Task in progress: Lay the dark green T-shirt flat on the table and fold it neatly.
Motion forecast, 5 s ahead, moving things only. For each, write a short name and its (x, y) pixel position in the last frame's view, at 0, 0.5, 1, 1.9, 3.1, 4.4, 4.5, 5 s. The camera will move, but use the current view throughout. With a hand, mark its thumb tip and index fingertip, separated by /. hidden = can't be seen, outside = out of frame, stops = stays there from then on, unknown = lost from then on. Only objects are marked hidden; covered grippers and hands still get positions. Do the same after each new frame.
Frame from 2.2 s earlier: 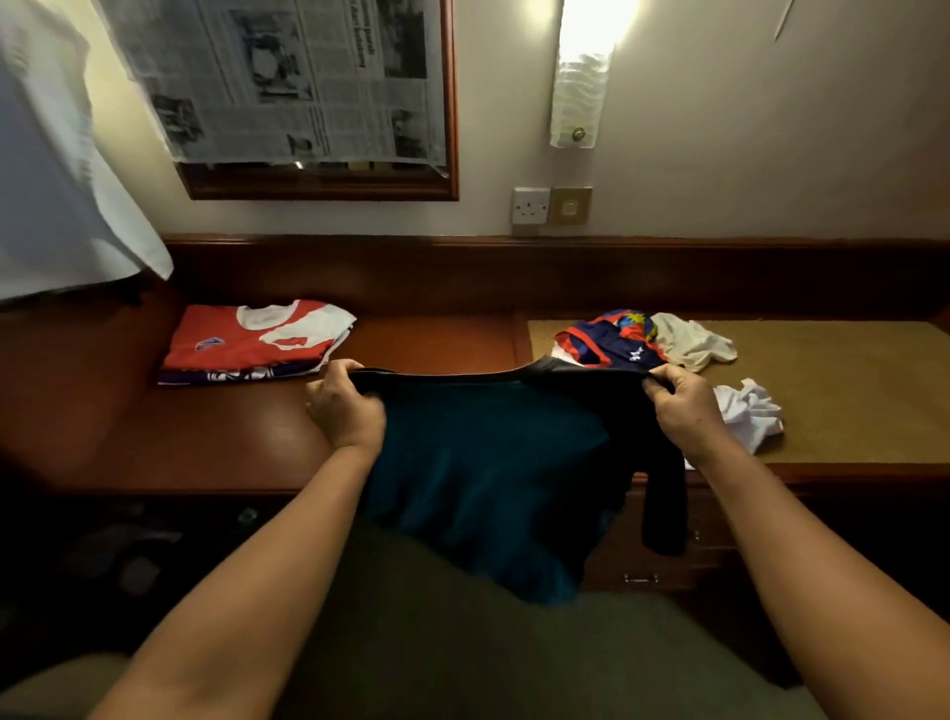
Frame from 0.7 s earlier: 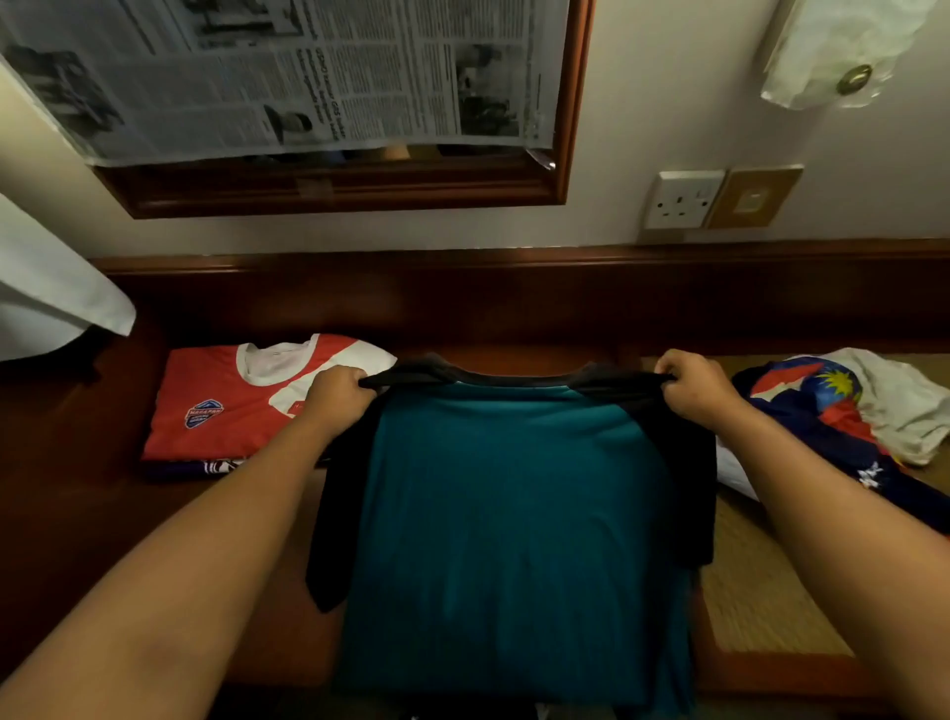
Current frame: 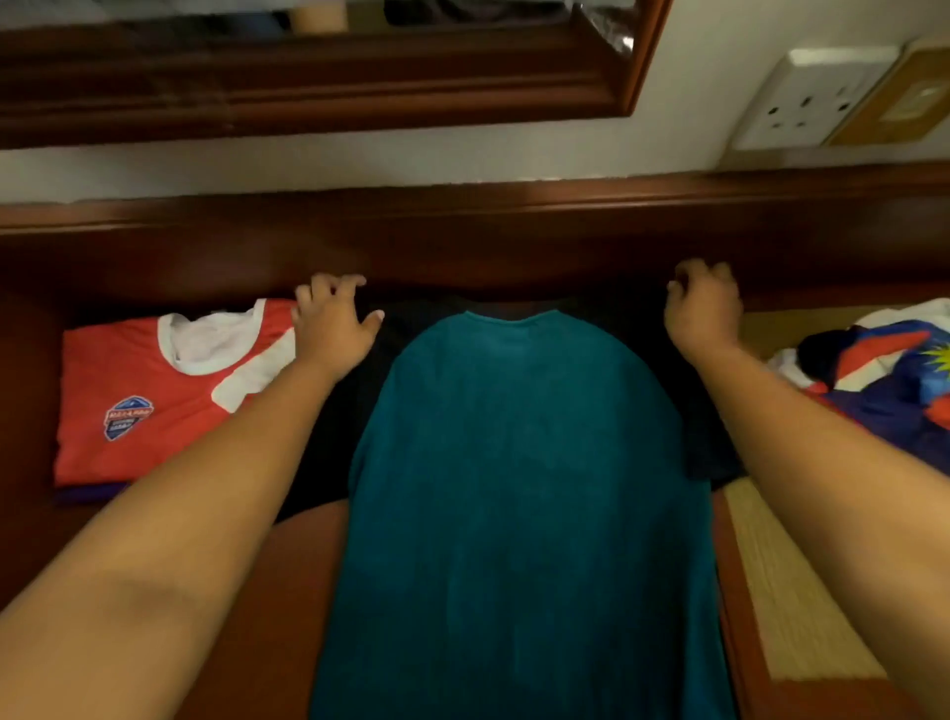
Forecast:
dark green T-shirt with black sleeves: (520, 512) (524, 531) (522, 546) (529, 636) (538, 545) (557, 490) stops
left hand: (375, 314)/(358, 287) (450, 544)/(436, 495) (383, 694)/(342, 651) outside/(302, 708) (495, 477)/(486, 446) (540, 382)/(520, 345) (540, 381)/(520, 345) (532, 376)/(506, 344)
right hand: (677, 283)/(683, 274) (608, 517)/(620, 474) (694, 688)/(702, 663) outside/(787, 709) (684, 452)/(690, 437) (804, 331)/(784, 323) (846, 310)/(838, 292) (670, 381)/(700, 352)

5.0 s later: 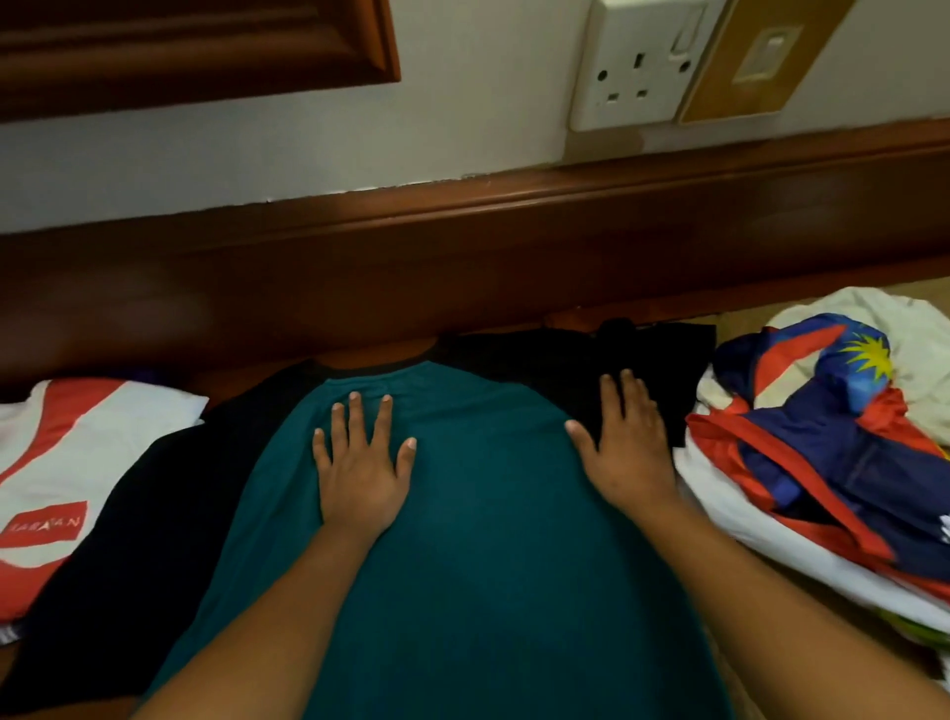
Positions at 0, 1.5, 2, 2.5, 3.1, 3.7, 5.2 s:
dark green T-shirt with black sleeves: (460, 579) (403, 657) (433, 618) outside (388, 622) (396, 607) (421, 615)
left hand: (408, 434)/(379, 397) outside outside outside (132, 503)/(107, 464) outside (266, 577)/(284, 543)
right hand: (575, 418)/(606, 378) (387, 506)/(366, 488) (251, 583)/(241, 553) outside (424, 450)/(445, 406) (248, 466)/(277, 423) (307, 377)/(288, 379)

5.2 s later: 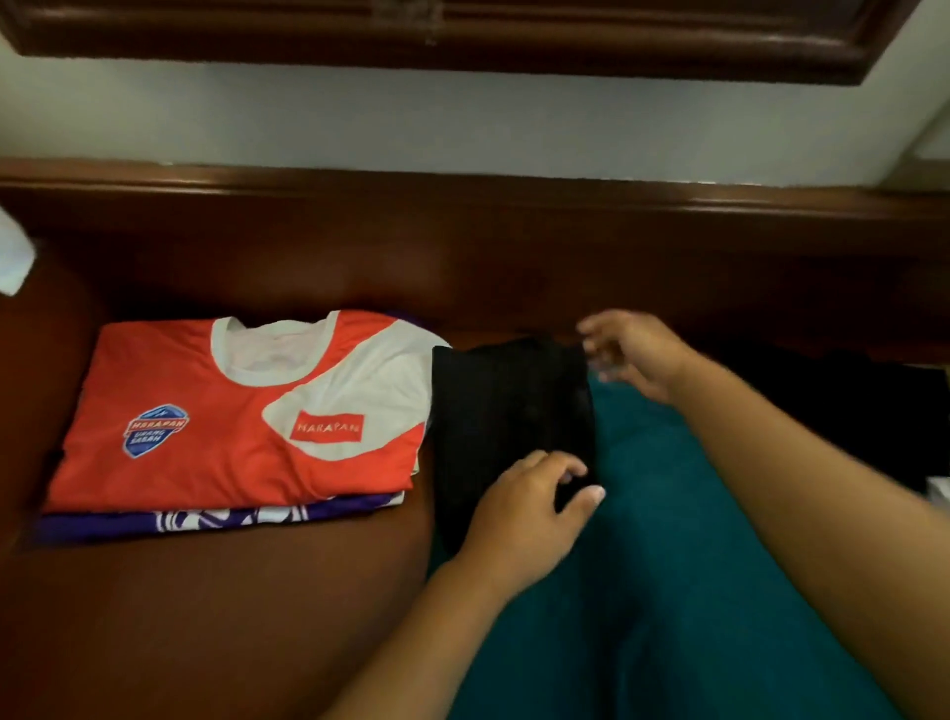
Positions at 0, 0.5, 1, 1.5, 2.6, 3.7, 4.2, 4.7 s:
dark green T-shirt with black sleeves: (698, 572) (662, 549) (671, 548) (678, 545) (678, 597) outside outside outside
left hand: (601, 486)/(587, 470) (461, 364)/(475, 338) (465, 364)/(460, 363) (484, 337)/(479, 344) (510, 452)/(480, 403) outside outside (551, 687)/(562, 675)
right hand: (595, 336)/(580, 335) (565, 401)/(597, 412) (579, 393)/(598, 399) (626, 381)/(633, 382) (665, 465)/(674, 439) (530, 597)/(530, 551) outside outside

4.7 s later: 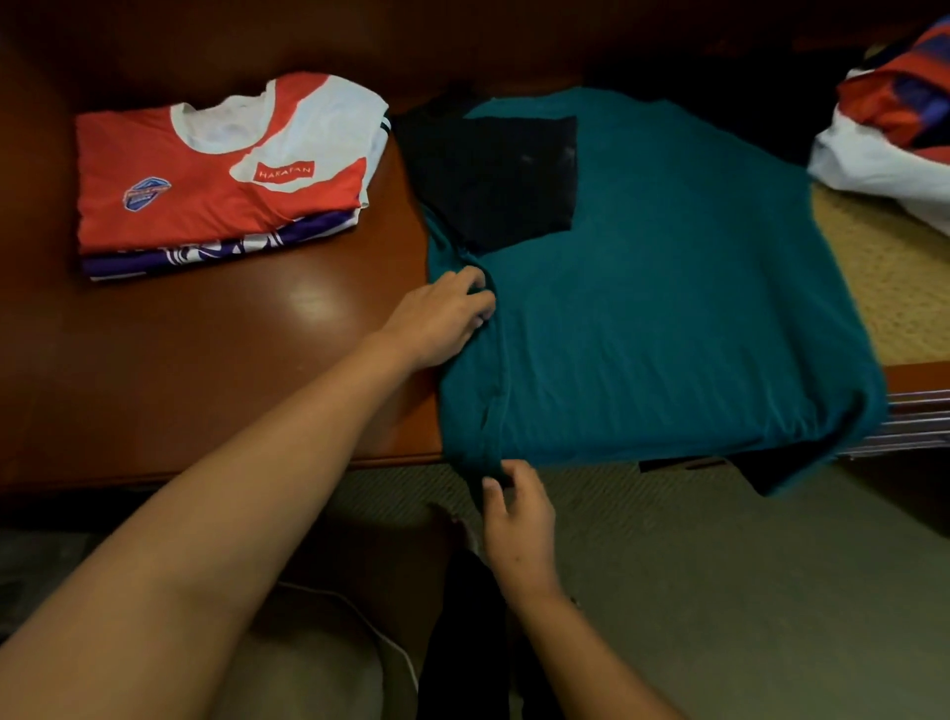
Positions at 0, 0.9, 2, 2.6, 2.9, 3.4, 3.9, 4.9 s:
dark green T-shirt with black sleeves: (646, 290) (660, 289) (629, 310) (629, 313) (633, 316) (628, 317) (627, 291) (623, 283)
left hand: (476, 315)/(486, 311) (515, 291)/(520, 288) (438, 188)/(437, 166) (435, 127)/(432, 101) (430, 108)/(426, 91) (456, 165)/(445, 133) (483, 432)/(472, 403) (466, 526)/(466, 517)
right hand: (488, 478)/(491, 463) (571, 511)/(574, 483) (549, 187)/(569, 185) (579, 91)/(590, 81) (575, 89)/(587, 79) (551, 156)/(569, 136) (558, 417)/(544, 417) (570, 522)/(561, 518)

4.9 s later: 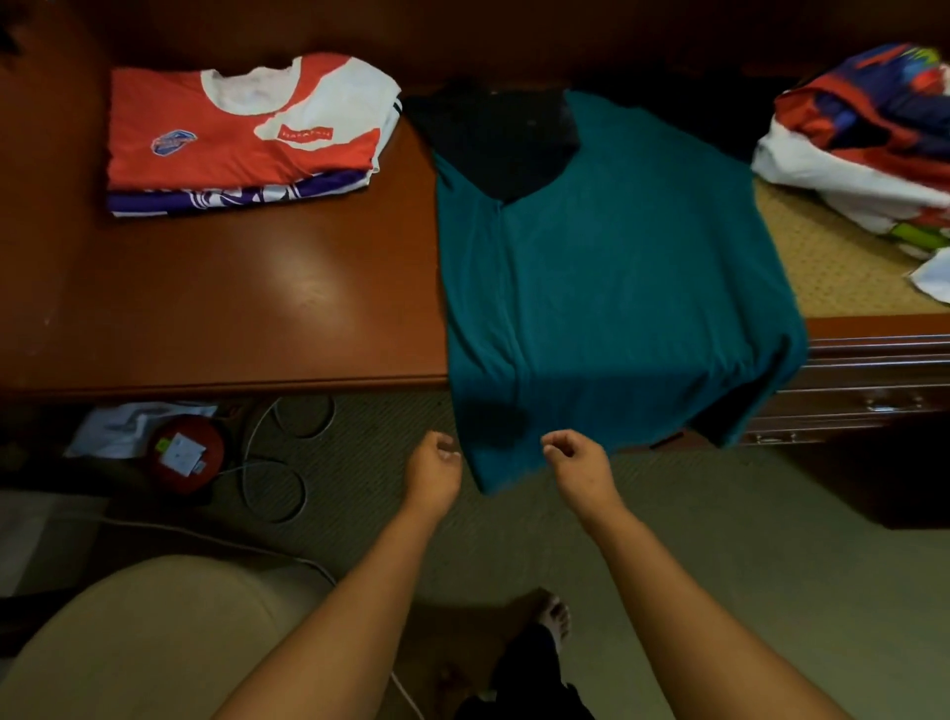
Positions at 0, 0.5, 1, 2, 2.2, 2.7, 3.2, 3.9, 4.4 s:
dark green T-shirt with black sleeves: (601, 260) (601, 260) (601, 260) (606, 269) (591, 252) (561, 268) (559, 259) (558, 232) (574, 230)
left hand: (453, 453)/(453, 446) (504, 433)/(505, 430) (624, 123)/(615, 129) (751, 83)/(749, 80) (753, 54)/(753, 63) (576, 89)/(575, 106) (594, 103)/(583, 118) (526, 102)/(507, 110) (590, 199)/(591, 175)
right hand: (546, 446)/(539, 444) (620, 422)/(615, 415) (727, 143)/(718, 152) (739, 137)/(768, 133) (736, 132)/(756, 135) (666, 182)/(648, 170) (622, 144)/(637, 143) (610, 169)/(601, 158) (676, 231)/(677, 227)

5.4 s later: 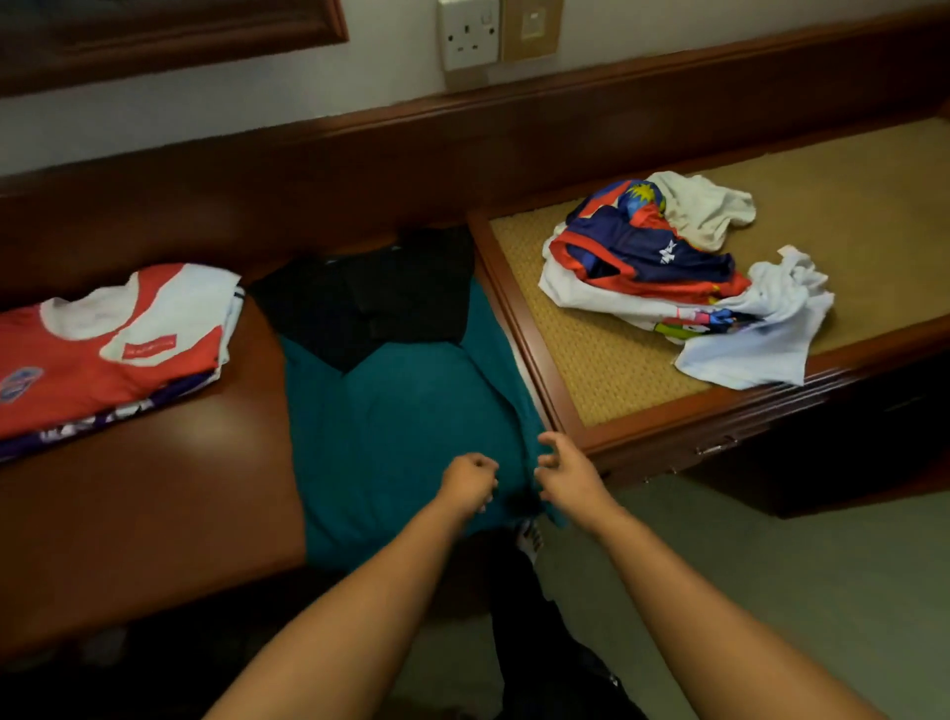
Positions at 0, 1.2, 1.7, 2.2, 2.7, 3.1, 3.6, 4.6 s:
left hand: (492, 467)/(503, 476) (523, 518)/(531, 515) (506, 566)/(495, 550) (474, 538)/(475, 529) (461, 406)/(465, 409) (458, 339)/(460, 355) (424, 331)/(426, 337) (423, 515)/(416, 490)
right hand: (541, 473)/(535, 443) (551, 536)/(539, 508) (566, 550)/(561, 534) (546, 520)/(538, 518) (510, 386)/(508, 387) (490, 351)/(499, 356) (498, 344)/(503, 349) (529, 465)/(539, 465)

